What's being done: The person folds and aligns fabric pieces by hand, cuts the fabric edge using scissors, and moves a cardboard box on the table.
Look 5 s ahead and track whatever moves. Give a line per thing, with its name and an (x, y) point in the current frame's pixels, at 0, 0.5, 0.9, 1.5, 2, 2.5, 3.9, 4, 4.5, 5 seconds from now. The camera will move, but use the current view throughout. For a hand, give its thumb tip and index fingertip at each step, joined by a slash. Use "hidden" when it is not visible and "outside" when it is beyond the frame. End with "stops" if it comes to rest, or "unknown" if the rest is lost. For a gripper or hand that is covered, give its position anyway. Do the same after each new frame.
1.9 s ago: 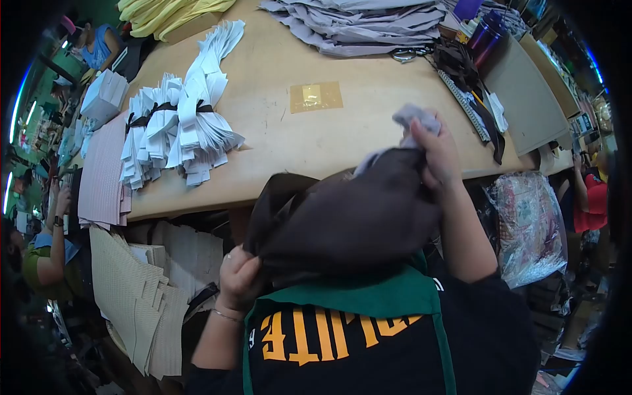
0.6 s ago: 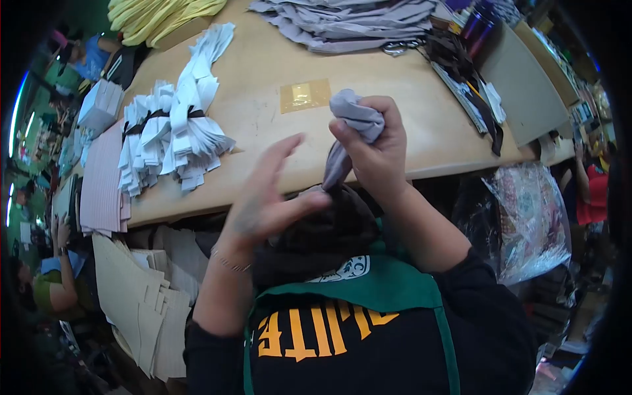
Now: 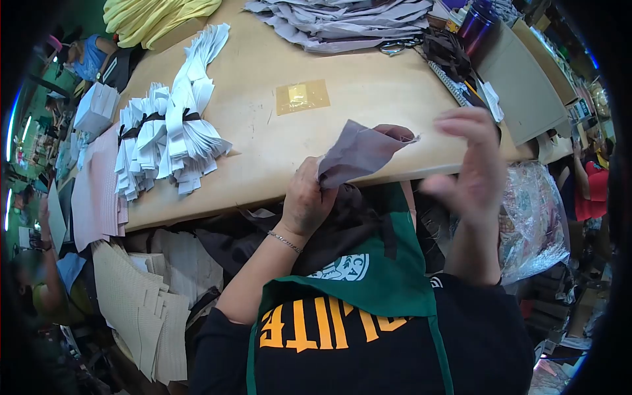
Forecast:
dark brown fabric piece with lavender lining: (341, 173) (342, 185) (349, 187) (344, 187) (296, 248) (335, 219) (335, 216) (335, 213) (335, 209) (328, 210)
left hand: (334, 180)/(333, 157) (328, 177)/(328, 159) (334, 181)/(335, 162) (329, 194)/(333, 183) (325, 230)/(300, 186) (326, 171)/(312, 163) (331, 181)/(320, 172) (331, 180)/(320, 175) (319, 181)/(320, 188) (323, 184)/(313, 177)
right hand: (421, 177)/(444, 124) (386, 228)/(382, 215) (419, 187)/(414, 172) (406, 186)/(400, 175) (315, 167)/(315, 159) (376, 171)/(376, 171) (378, 197)/(387, 180) (375, 205)/(388, 172) (370, 203)/(375, 172) (348, 206)/(347, 176)

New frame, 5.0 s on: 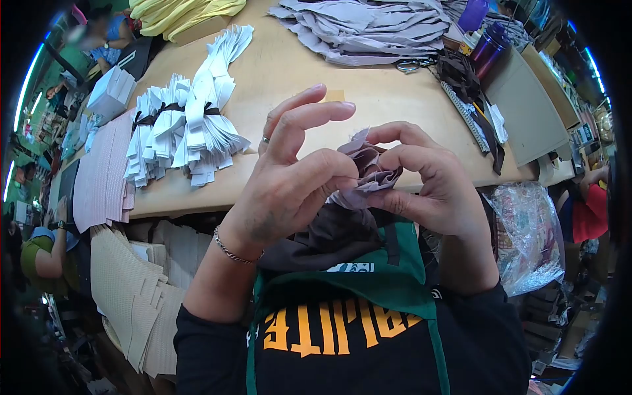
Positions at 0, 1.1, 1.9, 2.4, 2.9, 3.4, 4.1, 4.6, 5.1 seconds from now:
dark brown fabric piece with lavender lining: (353, 205) (357, 211) (360, 210) (368, 214) (365, 219) (361, 220) (349, 220) (347, 212) (346, 206)
left hand: (351, 181)/(343, 173) (342, 199)/(331, 192) (334, 198)/(325, 194) (334, 205)/(340, 210) (347, 208)/(337, 191) (338, 198)/(331, 199) (344, 201)/(329, 180) (335, 201)/(332, 187) (330, 189)/(330, 175)
right hand: (370, 204)/(372, 176) (386, 201)/(401, 184) (417, 184)/(424, 181) (400, 194)/(404, 171) (397, 195)/(387, 188) (408, 210)/(403, 200) (377, 203)/(382, 187) (366, 201)/(382, 179) (370, 189)/(384, 167)

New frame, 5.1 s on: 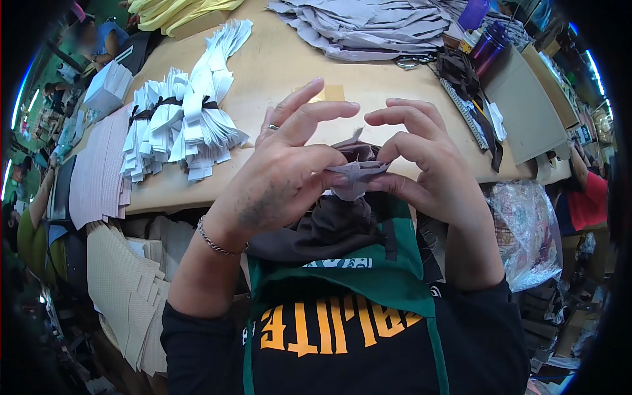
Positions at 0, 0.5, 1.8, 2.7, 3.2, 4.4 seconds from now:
dark brown fabric piece with lavender lining: (348, 199) (347, 193) (352, 191) (361, 196) (361, 207) (364, 215)
left hand: (331, 183)/(331, 168) (328, 154)/(323, 159) (334, 165)/(339, 155) (350, 167)/(344, 161) (346, 175)/(342, 173) (343, 183)/(398, 173)
right hand: (372, 183)/(387, 161) (375, 164)/(387, 152) (374, 173)/(390, 153) (386, 188)/(401, 160) (386, 205)/(399, 189) (411, 197)/(404, 186)

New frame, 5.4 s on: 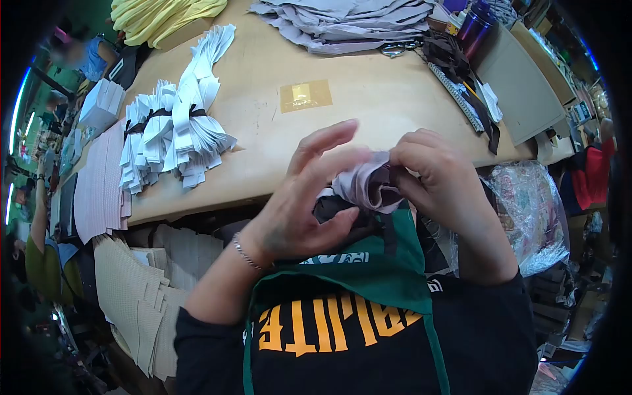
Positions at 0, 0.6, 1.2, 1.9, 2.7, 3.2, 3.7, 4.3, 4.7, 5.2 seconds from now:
dark brown fabric piece with lavender lining: (354, 196) (363, 198) (289, 206) (305, 199) (304, 202) (299, 210) (301, 207) (298, 207) (287, 216) (299, 218)
left hand: (357, 218)/(368, 148) (365, 228)/(367, 185) (258, 252)/(258, 192) (314, 207)/(312, 175) (315, 223)/(317, 185) (289, 245)/(309, 226) (288, 242)/(307, 225) (278, 198)/(270, 129) (309, 208)/(341, 130) (340, 198)/(334, 156)
right hand: (397, 176)/(397, 167) (428, 133)/(426, 125) (375, 138)/(375, 133) (368, 159)/(369, 151) (364, 160)/(351, 149) (377, 142)/(362, 123) (375, 107)/(351, 117) (341, 161)/(339, 143) (343, 183)/(332, 169) (365, 199)/(362, 195)

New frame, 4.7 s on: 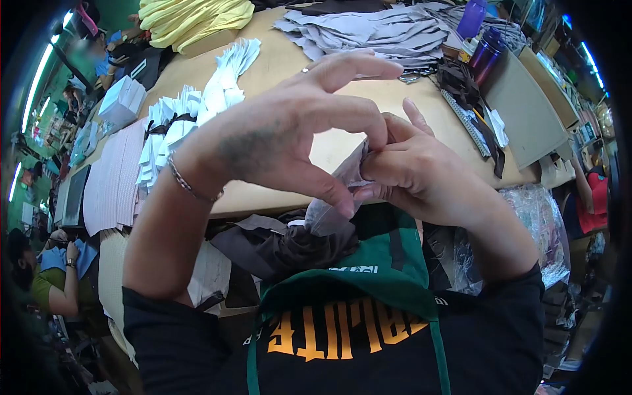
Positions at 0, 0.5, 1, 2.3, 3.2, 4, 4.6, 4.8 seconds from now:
dark brown fabric piece with lavender lining: (321, 222) (331, 225) (332, 236) (308, 235) (348, 222) (384, 211) (381, 208) (385, 197)
left hand: (341, 216)/(374, 152) (368, 208)/(367, 173) (344, 220)/(332, 201) (338, 169)/(345, 166) (382, 161)/(385, 119) (387, 174)/(398, 166) (368, 178)/(386, 175) (358, 166)/(385, 178)
right hand: (368, 197)/(360, 185) (386, 212)/(384, 208) (389, 225)/(387, 214) (362, 226)/(354, 194) (393, 180)/(376, 165) (398, 215)/(370, 169) (377, 203)/(363, 169) (375, 227)/(362, 175)

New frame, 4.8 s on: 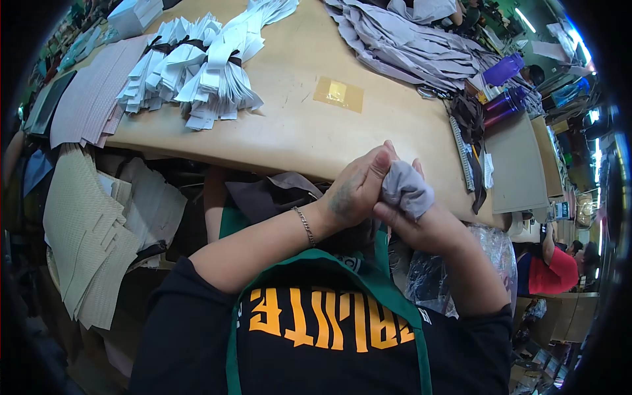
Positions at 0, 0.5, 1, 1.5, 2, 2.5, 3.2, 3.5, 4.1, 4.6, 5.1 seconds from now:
dark brown fabric piece with lavender lining: (395, 190) (379, 182) (356, 182) (371, 185) (386, 194) (392, 196) (393, 198) (409, 222) (390, 221) (393, 219) (374, 213)
left hand: (387, 149)/(397, 172) (383, 206)/(388, 151) (358, 202)/(356, 180) (357, 201)/(352, 150) (404, 154)/(420, 126) (407, 154)/(419, 142) (413, 163)/(423, 152) (390, 203)/(385, 205) (369, 218)/(356, 223) (368, 227)/(355, 231) (396, 231)/(410, 194)
right hand: (374, 217)/(376, 161) (410, 190)/(416, 169) (468, 181)/(472, 146) (424, 175)/(432, 156) (430, 186)/(447, 171) (440, 179)/(454, 174) (440, 200)/(454, 195) (429, 233)/(438, 234) (412, 259)/(434, 245) (412, 238)/(416, 226) (416, 222)/(419, 224)

